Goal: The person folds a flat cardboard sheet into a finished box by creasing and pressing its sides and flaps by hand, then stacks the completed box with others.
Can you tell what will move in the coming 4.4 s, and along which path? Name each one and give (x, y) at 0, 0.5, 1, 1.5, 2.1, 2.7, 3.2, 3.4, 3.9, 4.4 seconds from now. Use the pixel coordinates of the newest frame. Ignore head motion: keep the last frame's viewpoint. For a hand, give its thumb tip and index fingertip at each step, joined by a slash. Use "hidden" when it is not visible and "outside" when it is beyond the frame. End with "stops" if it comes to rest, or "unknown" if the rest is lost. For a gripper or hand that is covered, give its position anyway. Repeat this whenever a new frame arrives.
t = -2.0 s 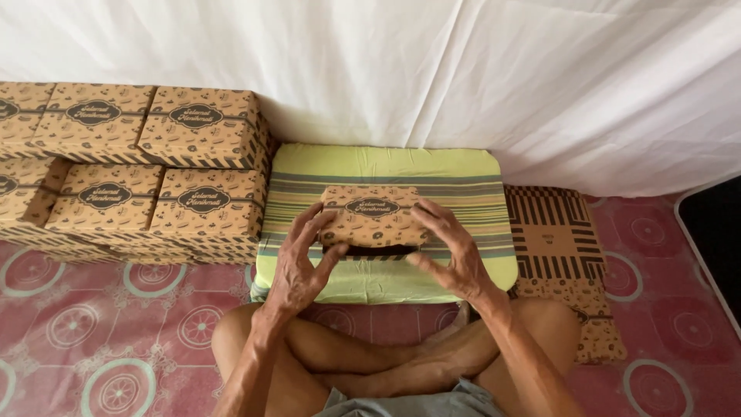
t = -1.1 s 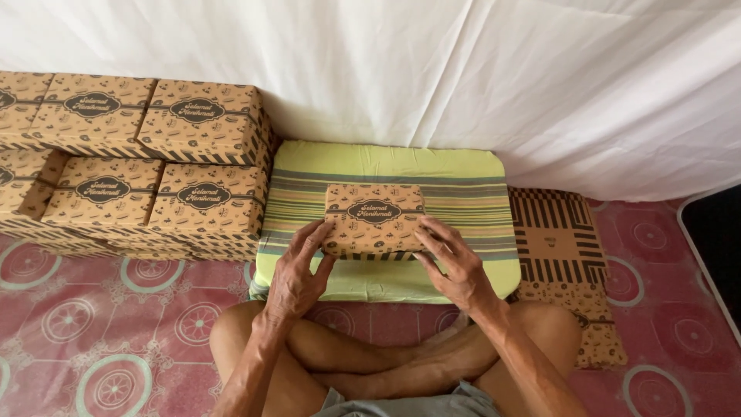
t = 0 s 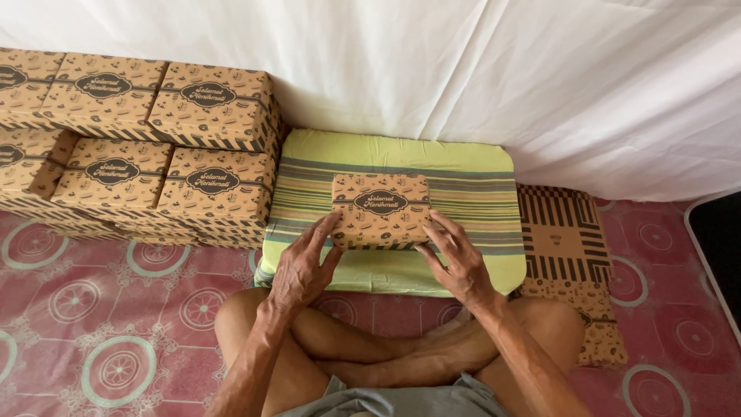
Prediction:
left hand: (338, 247)/(339, 211) (339, 246)/(339, 211) (335, 244)/(333, 205) (328, 210)/(317, 207) (331, 216)/(323, 208) (333, 219)/(327, 216) (336, 220)/(331, 222) (338, 221)/(333, 226) (314, 208)/(314, 213) (385, 247)/(382, 237)
right hand: (423, 244)/(425, 225) (422, 241)/(426, 225) (420, 246)/(424, 228) (421, 246)/(425, 228) (421, 247)/(422, 233) (430, 249)/(444, 219) (433, 232)/(433, 234) (435, 230)/(437, 239) (433, 229)/(437, 241) (423, 231)/(429, 245)

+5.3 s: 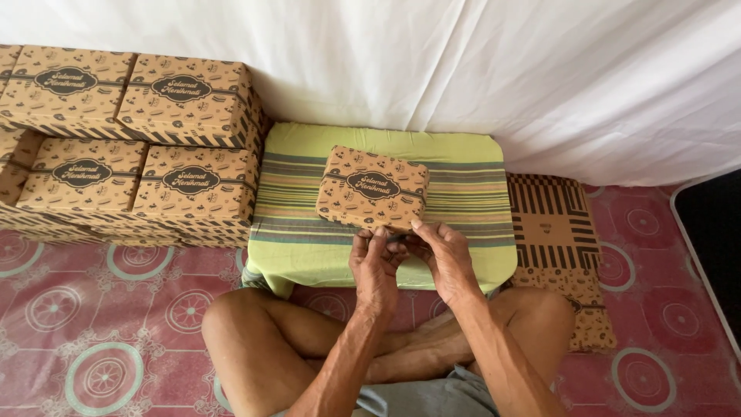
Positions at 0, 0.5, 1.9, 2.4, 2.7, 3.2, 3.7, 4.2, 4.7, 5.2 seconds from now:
left hand: (378, 230)/(373, 234) (317, 193)/(307, 175) (330, 186)/(320, 209) (333, 159)/(335, 170) (332, 177)/(317, 170) (373, 226)/(385, 208) (356, 224)/(377, 210) (340, 227)/(343, 196) (328, 226)/(344, 192) (330, 228)/(337, 190)
right hand: (412, 221)/(419, 234) (418, 194)/(444, 177) (427, 181)/(424, 173) (421, 155)/(422, 167) (415, 190)/(426, 180) (388, 226)/(382, 217) (404, 225)/(395, 217) (411, 229)/(414, 205) (417, 227)/(407, 203) (423, 224)/(412, 202)

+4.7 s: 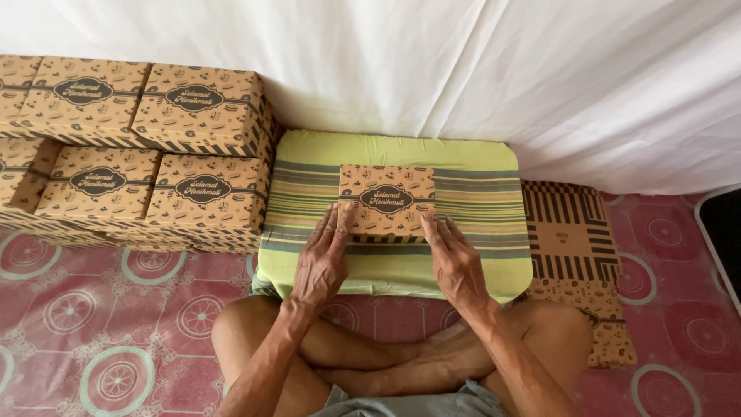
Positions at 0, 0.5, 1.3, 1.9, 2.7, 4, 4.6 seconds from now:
left hand: (338, 238)/(354, 204) (340, 240)/(348, 202) (339, 236)/(350, 200) (342, 215)/(342, 194) (346, 186)/(345, 212) (349, 196)/(338, 214) (349, 195)/(338, 214)
right hand: (429, 239)/(420, 216) (436, 237)/(425, 214) (428, 238)/(420, 211) (439, 211)/(436, 195) (440, 177)/(438, 185) (437, 199)/(434, 203) (440, 199)/(436, 204)

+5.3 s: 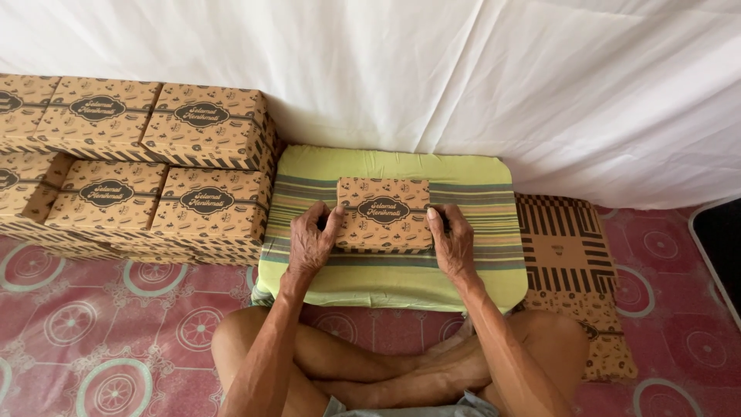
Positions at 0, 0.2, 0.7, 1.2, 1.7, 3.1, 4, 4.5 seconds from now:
brown patterned cardboard box: (383, 214) (385, 214) (386, 221) (389, 224) (386, 235) (80, 191) (75, 178) (83, 178)
left hand: (343, 207)/(333, 227) (342, 204)/(337, 223) (307, 220)/(327, 221) (346, 263)/(315, 248) (335, 264)/(323, 237) (47, 212)/(10, 216) (136, 164)/(81, 135) (133, 178)/(116, 141)
right hand: (432, 212)/(427, 214) (432, 209)/(427, 206) (440, 225)/(440, 204) (449, 240)/(448, 226) (437, 264)/(443, 234) (424, 242)/(427, 229) (420, 246)/(423, 232) (422, 249)/(423, 237)

